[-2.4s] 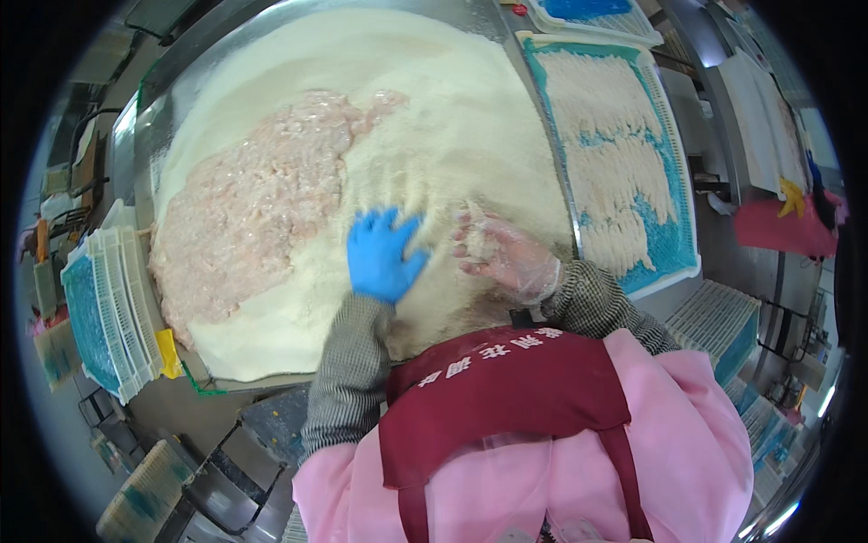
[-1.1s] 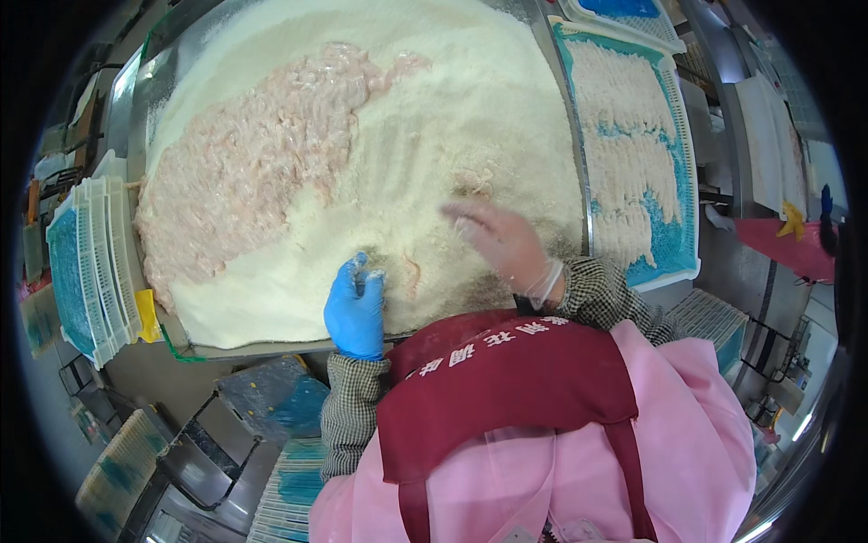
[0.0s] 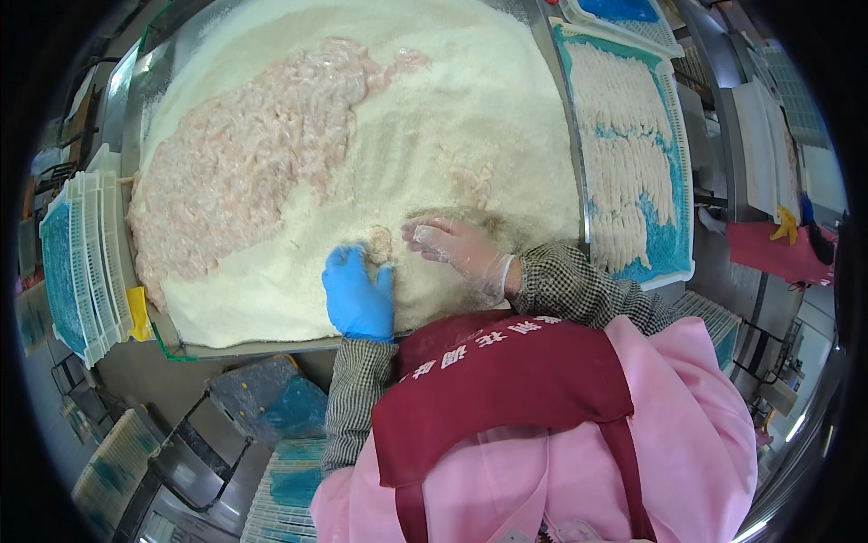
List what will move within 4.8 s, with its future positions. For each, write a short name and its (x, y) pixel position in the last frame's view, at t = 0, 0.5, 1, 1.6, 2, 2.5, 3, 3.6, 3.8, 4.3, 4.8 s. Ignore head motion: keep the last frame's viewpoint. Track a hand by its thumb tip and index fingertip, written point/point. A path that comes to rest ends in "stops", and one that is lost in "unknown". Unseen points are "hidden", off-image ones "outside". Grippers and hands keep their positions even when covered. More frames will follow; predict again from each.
flour-coated chicken strip: (381, 244) hidden hidden (522, 219) (475, 209) hidden hidden hidden hidden hidden hidden
flour-coated chicken strip: hidden hidden hidden hidden hidden hidden hidden hidden hidden (298, 194) (405, 266)
left hand: (387, 268)/(366, 247) (376, 234)/(367, 216) (447, 212)/(433, 169) (446, 204)/(442, 183) (455, 235)/(452, 231) (448, 213)/(421, 167) (450, 200)/(426, 156) (456, 229)/(435, 194) (443, 240)/(423, 204) (301, 209)/(291, 209) (364, 284)/(348, 271)
right hand: (415, 235)/(405, 231) (398, 230)/(388, 215) (434, 199)/(397, 208) (522, 188)/(499, 186) (487, 181)/(448, 175) (471, 196)/(420, 191) (635, 168)/(603, 159) (662, 179)/(661, 164) (668, 174)/(663, 161) (496, 243)/(476, 226) (439, 250)/(423, 249)

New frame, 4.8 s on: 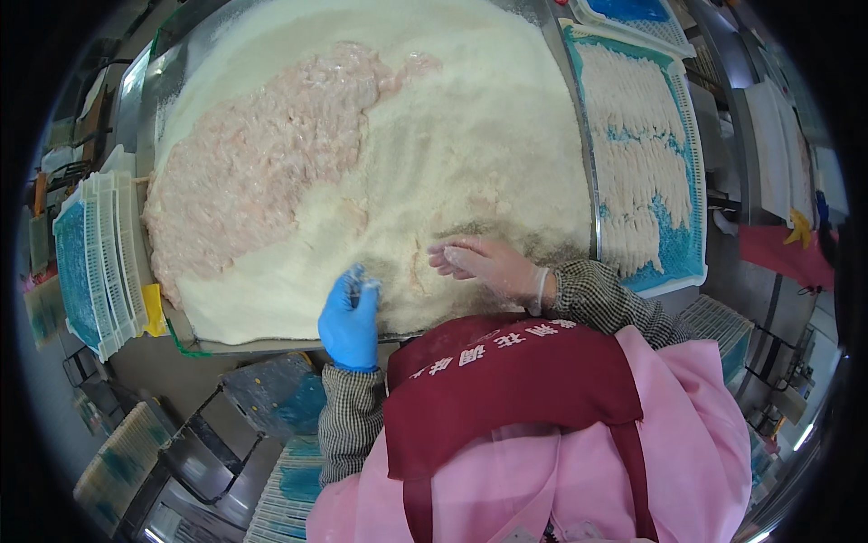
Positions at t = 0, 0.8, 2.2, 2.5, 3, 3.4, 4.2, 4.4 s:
flour-coated chicken strip: (416, 267) hidden (437, 221) (442, 209) hidden hidden hidden hidden
left hand: (376, 284)/(361, 271) (436, 224)/(412, 193) (425, 243)/(417, 231) (408, 242)/(400, 223) (439, 211)/(399, 171) (423, 240)/(399, 206) (419, 237)/(399, 208) (323, 194)/(300, 179)
right hand: (450, 252)/(434, 250) (426, 207)/(391, 224) (444, 187)/(406, 190) (448, 185)/(401, 192) (400, 208)/(370, 221) (633, 145)/(594, 141) (682, 193)/(679, 184) (642, 185)/(627, 173)

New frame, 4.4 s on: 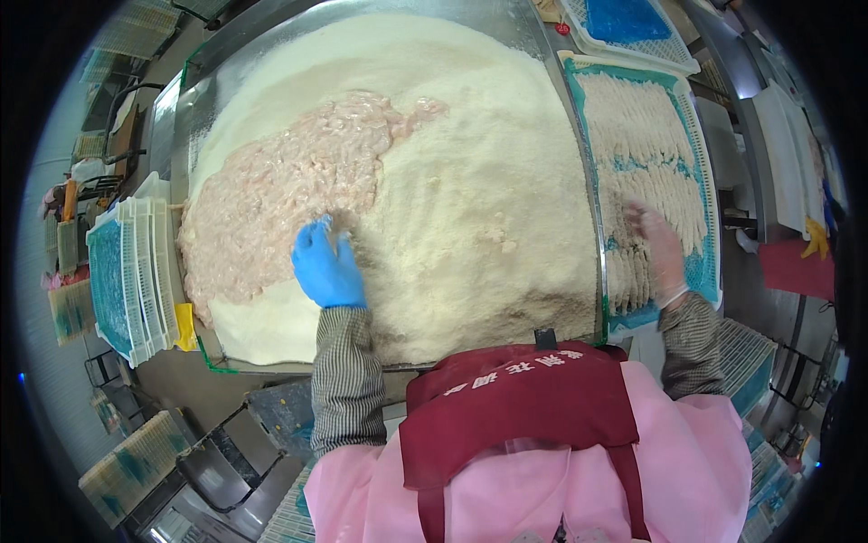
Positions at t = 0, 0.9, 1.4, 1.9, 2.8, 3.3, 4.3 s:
left hand: (345, 233)/(324, 219) (415, 295)/(406, 270) (309, 179)/(303, 182) (395, 330)/(383, 310) (419, 305)/(407, 288) (384, 294)/(360, 268) (385, 278)/(369, 260)
right hand: (647, 216)/(634, 205) (456, 287)/(444, 276) (462, 285)/(450, 278) (458, 288)/(446, 286) (436, 292)/(435, 289) (436, 284)/(434, 282) (402, 282)/(396, 284)

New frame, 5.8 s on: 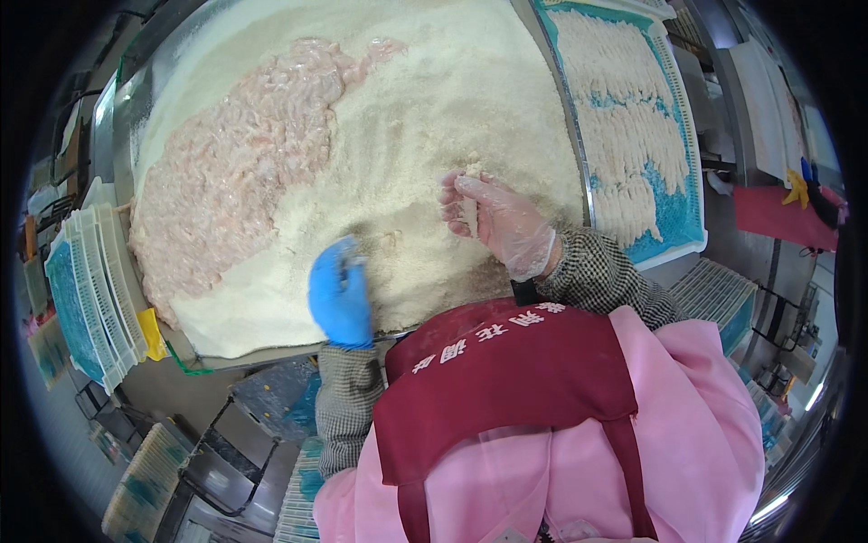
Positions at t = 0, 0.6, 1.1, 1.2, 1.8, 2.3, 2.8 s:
flour-coated chicken strip: (471, 204) (443, 204) (434, 216) (432, 219) (422, 233) (473, 264) (647, 198)
left hand: (358, 257)/(348, 241) (429, 232)/(426, 226) (447, 216)/(423, 183) (403, 225)/(389, 191) (393, 272)/(385, 260) (456, 251)/(420, 197) (438, 275)/(414, 241)
right hand: (464, 178)/(444, 182) (452, 169)/(416, 171) (435, 184)/(386, 194) (435, 187)/(393, 208) (437, 198)/(388, 216) (502, 230)/(458, 243) (668, 189)/(647, 180)

